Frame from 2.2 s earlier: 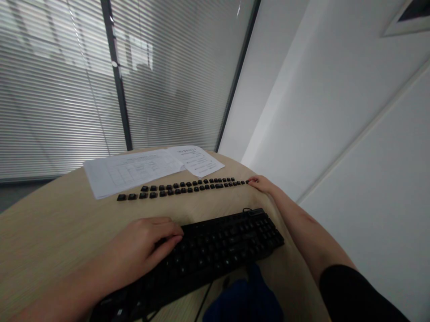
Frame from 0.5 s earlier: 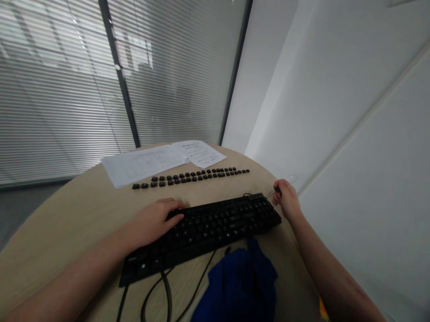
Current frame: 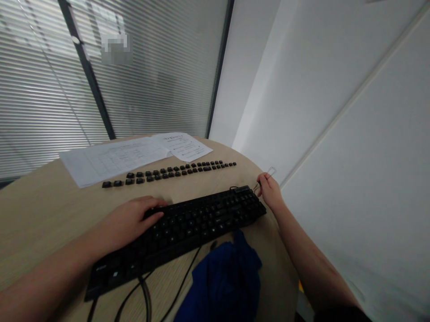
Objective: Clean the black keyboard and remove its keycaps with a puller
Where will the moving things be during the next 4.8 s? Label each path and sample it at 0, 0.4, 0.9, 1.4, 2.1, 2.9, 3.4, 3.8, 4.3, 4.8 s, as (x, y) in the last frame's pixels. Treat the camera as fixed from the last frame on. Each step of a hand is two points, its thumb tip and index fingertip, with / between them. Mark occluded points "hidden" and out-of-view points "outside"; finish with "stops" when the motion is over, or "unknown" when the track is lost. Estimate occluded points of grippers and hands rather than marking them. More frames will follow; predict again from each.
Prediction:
wire keycap puller: (263, 180) (261, 180) (257, 179) (255, 181) (260, 182) (268, 182) (221, 196) (202, 209) (211, 218) hidden
black keycap: hidden hidden hidden hidden (255, 189) (253, 186) (201, 213) (185, 222) (187, 226) (189, 231)
left hand: (164, 213)/(169, 207) (163, 213)/(169, 208) (163, 211)/(171, 208) (162, 211)/(171, 207) (161, 211)/(170, 207) (160, 212)/(168, 208) (175, 220)/(184, 203) (180, 229)/(186, 224) (188, 241)/(189, 230) (187, 235)/(187, 229)
right hand: (260, 176)/(258, 182) (257, 176)/(256, 182) (253, 178)/(252, 184) (251, 181)/(250, 186) (258, 180)/(254, 183) (267, 178)/(263, 181) (219, 191)/(217, 195) (202, 200)/(199, 205) (205, 199)/(207, 222) (190, 232)/(184, 229)

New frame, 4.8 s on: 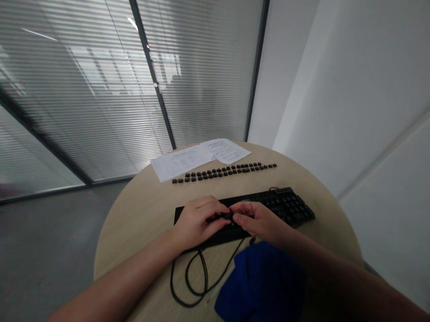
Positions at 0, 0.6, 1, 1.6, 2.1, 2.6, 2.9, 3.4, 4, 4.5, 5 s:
wire keycap puller: hidden hidden hidden hidden (176, 200) (186, 206) (184, 210) (188, 203) (192, 195) stops
black keycap: (230, 215) (280, 165) (277, 161) (277, 168) stops
black keycap: hidden hidden hidden hidden hidden hidden hidden hidden (173, 208) (178, 204) (171, 191)
left hand: (229, 220)/(228, 215) (193, 189)/(195, 189) (185, 183)/(187, 185) (188, 187)/(187, 192) (183, 217)/(183, 215) (183, 218)/(183, 215) (184, 219)/(183, 216) (181, 220)/(182, 218) (178, 200)/(181, 198) (182, 206)/(186, 202) (172, 193)/(171, 192)
right hand: (230, 218)/(226, 216) (283, 167)/(283, 165) (281, 164)/(279, 163) unknown

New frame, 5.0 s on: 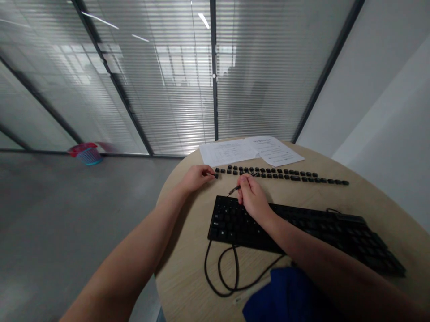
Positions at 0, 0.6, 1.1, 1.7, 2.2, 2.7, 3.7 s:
wire keycap puller: (239, 187) (239, 187) (239, 187) (235, 201) (232, 196) (231, 197) (242, 185)
left hand: (214, 177)/(214, 176) (216, 178)/(218, 175) (217, 177)/(218, 174) (221, 185)/(222, 185) (223, 200)/(224, 199) (223, 200)/(222, 199) (225, 194)/(230, 191)
right hand: (240, 176)/(238, 186) (241, 176)/(238, 187) (241, 175)/(239, 187) (234, 184)/(235, 195) (227, 194)/(230, 204) (225, 200)/(229, 209) (246, 173)/(243, 183)

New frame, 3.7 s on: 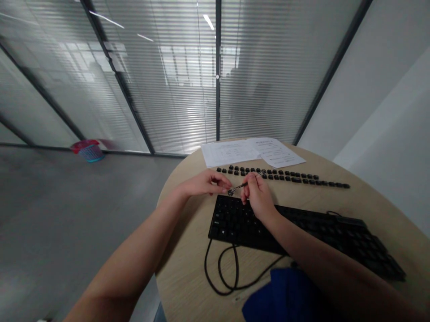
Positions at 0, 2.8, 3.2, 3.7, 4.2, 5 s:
wire keycap puller: (244, 184) hidden (236, 192) (237, 190) (243, 205) (240, 202)
black keycap: (230, 191) (223, 176) stops
left hand: (227, 193)/(231, 190) (224, 187)/(221, 192) (225, 194)/(220, 197) (223, 204)/(225, 201) (226, 202)/(228, 200) (227, 201)/(228, 199)

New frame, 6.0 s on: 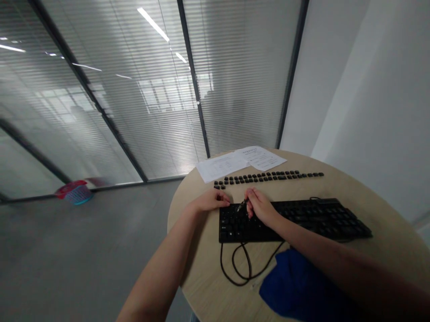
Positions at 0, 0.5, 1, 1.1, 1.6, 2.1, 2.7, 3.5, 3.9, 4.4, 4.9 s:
black keycap: (239, 210) (235, 201) (226, 187) (228, 183) (226, 185) (224, 185) (225, 185) (225, 186) (224, 185) (229, 185) (229, 185)
left hand: (230, 205)/(230, 205) (234, 204)/(236, 202) (225, 189)/(227, 187) (226, 186)/(228, 184) (227, 188)/(229, 187) (226, 188)/(227, 186) (228, 189)/(229, 187) (227, 188)/(229, 186) (227, 186)/(229, 185) (245, 201)/(243, 206) (245, 202)/(241, 206)
right hand: (246, 187)/(246, 197) (247, 187)/(246, 195) (247, 187)/(245, 196) (247, 187)/(245, 197) (245, 189)/(244, 198) (247, 188)/(245, 197) (246, 189)/(245, 198) (247, 189)/(246, 198) (248, 188)/(246, 198) (246, 194)/(248, 203) (244, 200)/(247, 209)

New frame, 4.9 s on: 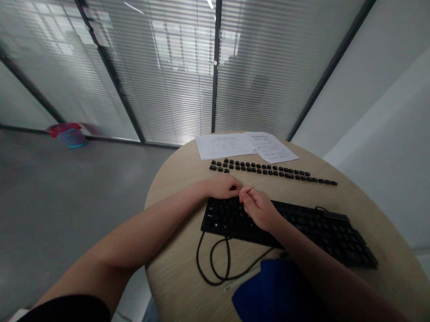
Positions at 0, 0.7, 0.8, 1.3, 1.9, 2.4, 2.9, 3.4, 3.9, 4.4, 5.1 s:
wire keycap puller: (245, 194) (253, 190) (252, 191) (255, 186) (255, 187) (255, 186) (254, 187) (254, 190) (251, 197) (254, 197) (255, 198)
black keycap: hidden (241, 196) (240, 198) (242, 190) (235, 179) (231, 172) stops
left hand: (239, 193)/(233, 197) (239, 192)/(234, 196) (240, 189)/(235, 194) (238, 191)/(240, 190) (233, 181)/(237, 180) (233, 174)/(234, 173) (230, 174)/(232, 171) (240, 181)/(240, 182) (245, 197)/(240, 199) stops
right hand: (240, 194)/(240, 203) (261, 179)/(255, 190) (262, 177)/(256, 188) (264, 176)/(257, 186) (263, 176)/(256, 187) (262, 176)/(254, 187) (261, 177)/(253, 187) (259, 177)/(254, 188) (250, 191)/(249, 201) (249, 194)/(250, 205) (252, 196)/(250, 205)

